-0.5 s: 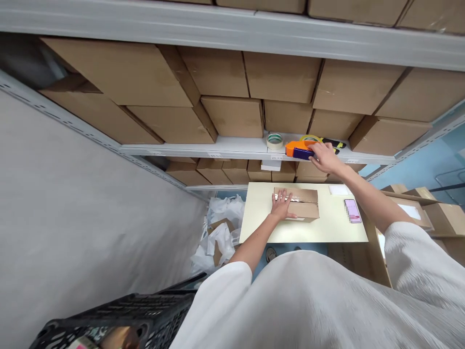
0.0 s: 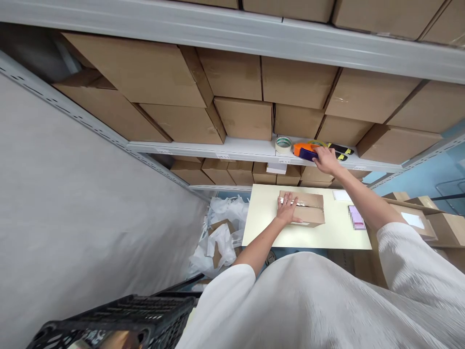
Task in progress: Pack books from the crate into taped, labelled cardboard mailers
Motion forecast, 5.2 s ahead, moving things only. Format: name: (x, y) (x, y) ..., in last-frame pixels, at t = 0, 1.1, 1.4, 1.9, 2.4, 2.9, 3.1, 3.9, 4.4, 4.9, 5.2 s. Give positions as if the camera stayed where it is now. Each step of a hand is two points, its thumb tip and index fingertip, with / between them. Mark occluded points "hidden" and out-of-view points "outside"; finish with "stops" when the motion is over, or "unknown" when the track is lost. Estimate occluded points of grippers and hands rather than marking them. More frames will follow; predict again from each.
white adhesive label: (341, 195) (341, 195) (341, 195) (341, 195) (341, 195) (341, 195) (341, 195) (341, 195) (346, 191) (350, 188) (351, 189)
left hand: (304, 222)/(297, 197) (304, 221)/(297, 197) (303, 221)/(296, 197) (302, 221)/(299, 202) (301, 223)/(294, 201) (329, 214)/(329, 202) (344, 210)/(348, 202) (339, 209)/(338, 205) (345, 196)/(341, 194) (349, 194)/(348, 197) (350, 193)/(348, 196)
right hand: (314, 158)/(311, 150) (306, 155)/(308, 144) (320, 175)/(319, 162) (315, 206)/(322, 201) (319, 207)/(321, 201) (344, 206)/(342, 204) (350, 205)/(347, 203) (341, 195)/(342, 195) (352, 192)/(351, 193) stops

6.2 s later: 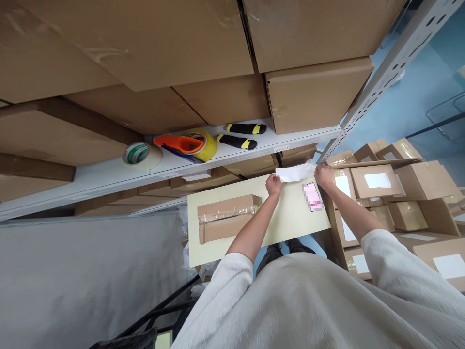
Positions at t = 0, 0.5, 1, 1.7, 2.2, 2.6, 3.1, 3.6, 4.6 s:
white adhesive label: (288, 174) (281, 174) (277, 175) (266, 183) (232, 214) (210, 230) (217, 230) (223, 223) (222, 220)
white label backing sheet: (307, 171) (306, 172) (302, 173) (297, 176) stops
left hand: (277, 177)/(279, 178) (269, 176)/(266, 171) (268, 176)/(265, 171) (257, 184)/(253, 179) (217, 212)/(205, 204) (194, 228)/(192, 220) (206, 232)/(202, 225) (212, 228)/(210, 217) (211, 227)/(203, 217)
right hand: (317, 171)/(316, 170) (321, 176)/(319, 173) (320, 175)/(318, 174) (278, 195)/(282, 186) (247, 208)/(246, 209) (230, 227)/(230, 227) (235, 221)/(234, 216) (239, 215)/(236, 207) (239, 214)/(237, 202)

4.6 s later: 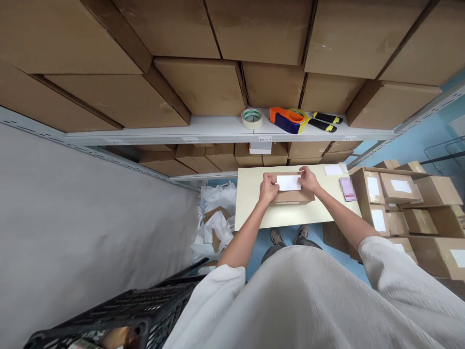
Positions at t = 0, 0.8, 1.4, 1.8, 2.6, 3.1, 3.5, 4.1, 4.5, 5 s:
taped cardboard mailer: (288, 187) (288, 187) (288, 187) (289, 188) (341, 189) (400, 202) (429, 209) (414, 210) (414, 208) (427, 212)
white adhesive label: (288, 182) (288, 185) (288, 185) (289, 187) (345, 185) (408, 199) (436, 207) (420, 208) (419, 206) (432, 212)
left hand: (276, 187)/(272, 177) (276, 189)/(280, 182) (286, 197)/(282, 181) (278, 195)/(270, 182) (329, 196)/(323, 179) (391, 209)/(385, 191) (423, 223)/(413, 203) (411, 225)/(402, 211) (404, 222)/(402, 210) (408, 219)/(407, 209)
right hand: (300, 181)/(299, 172) (299, 181)/(296, 178) (290, 196)/(293, 180) (303, 192)/(309, 181) (363, 196)/(371, 187) (424, 211)/(428, 204) (452, 213)/(451, 208) (429, 220)/(426, 212) (420, 216)/(419, 210) (417, 213)/(413, 207)

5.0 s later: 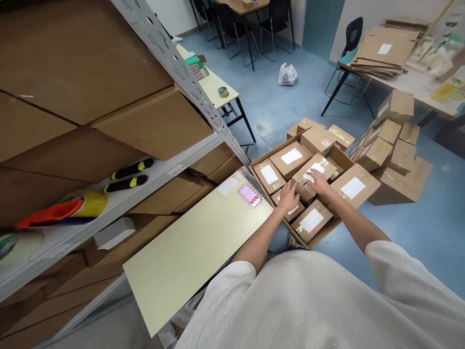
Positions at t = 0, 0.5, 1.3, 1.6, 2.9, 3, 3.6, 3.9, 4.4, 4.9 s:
left hand: (300, 195)/(298, 183) (268, 208)/(265, 194) (174, 278)/(167, 263) (151, 315)/(143, 305) outside outside outside outside outside outside
right hand: (307, 180)/(305, 174) (277, 196)/(273, 190) (189, 250)/(185, 248) (159, 281)/(158, 280) outside outside outside outside outside outside

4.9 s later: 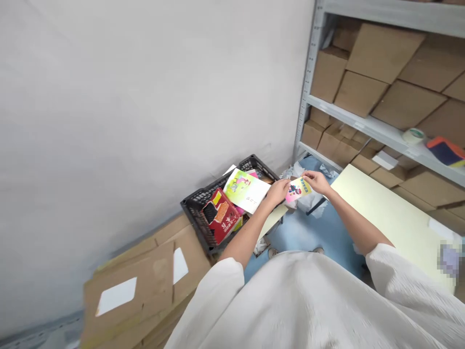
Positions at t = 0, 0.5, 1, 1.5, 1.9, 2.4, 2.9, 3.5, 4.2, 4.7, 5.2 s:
small pink and yellow book: (297, 189) (349, 196) (368, 197) (364, 182) (362, 176) (360, 177) (362, 175) (355, 180) (348, 178) (348, 174) (349, 172)
left hand: (289, 185)/(294, 183) (345, 193)/(346, 194) (362, 195)/(361, 195) (359, 183)/(361, 180) (363, 176)/(360, 179) (360, 172)/(356, 175) (366, 174)/(361, 178) unknown
right hand: (302, 177)/(301, 179) (360, 193)/(362, 188) (376, 200)/(377, 205) (370, 184)/(366, 185) (362, 181)/(360, 179) (365, 183)/(363, 184) (361, 181)/(359, 180) (360, 188)/(358, 187) (350, 195)/(346, 188) (346, 190)/(344, 183) (382, 191)/(379, 187)

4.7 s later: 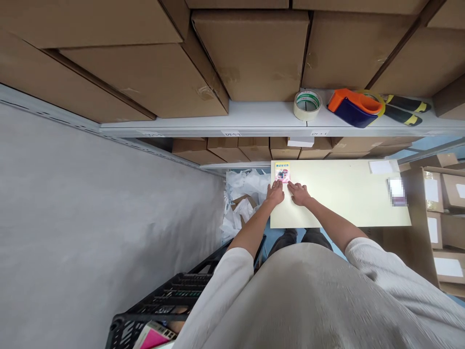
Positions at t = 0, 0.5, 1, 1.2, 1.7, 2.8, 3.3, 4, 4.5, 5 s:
orange and blue tape dispenser: (356, 108) (356, 108) (356, 108) (356, 108) (356, 108) (356, 108) (360, 105) (383, 170) (369, 187) (380, 189)
black and yellow utility knife: (402, 115) (402, 115) (396, 116) (391, 113) (407, 151) (382, 194) stops
left hand: (282, 193)/(283, 181) (281, 196)/(282, 185) (307, 208)/(305, 205) (315, 211)/(314, 207) (325, 211)/(325, 207) (326, 213)/(324, 208) (317, 213)/(316, 209) (318, 198)/(317, 194) (318, 202)/(319, 197) (317, 207)/(317, 202)
right hand: (293, 197)/(286, 186) (326, 186)/(321, 179) (404, 125)/(403, 118) (396, 121)/(397, 115) (407, 160)/(412, 156) (386, 159)/(383, 155) (355, 116)/(355, 113) (369, 179)/(370, 179) (358, 193)/(359, 192) (352, 186)/(355, 181)

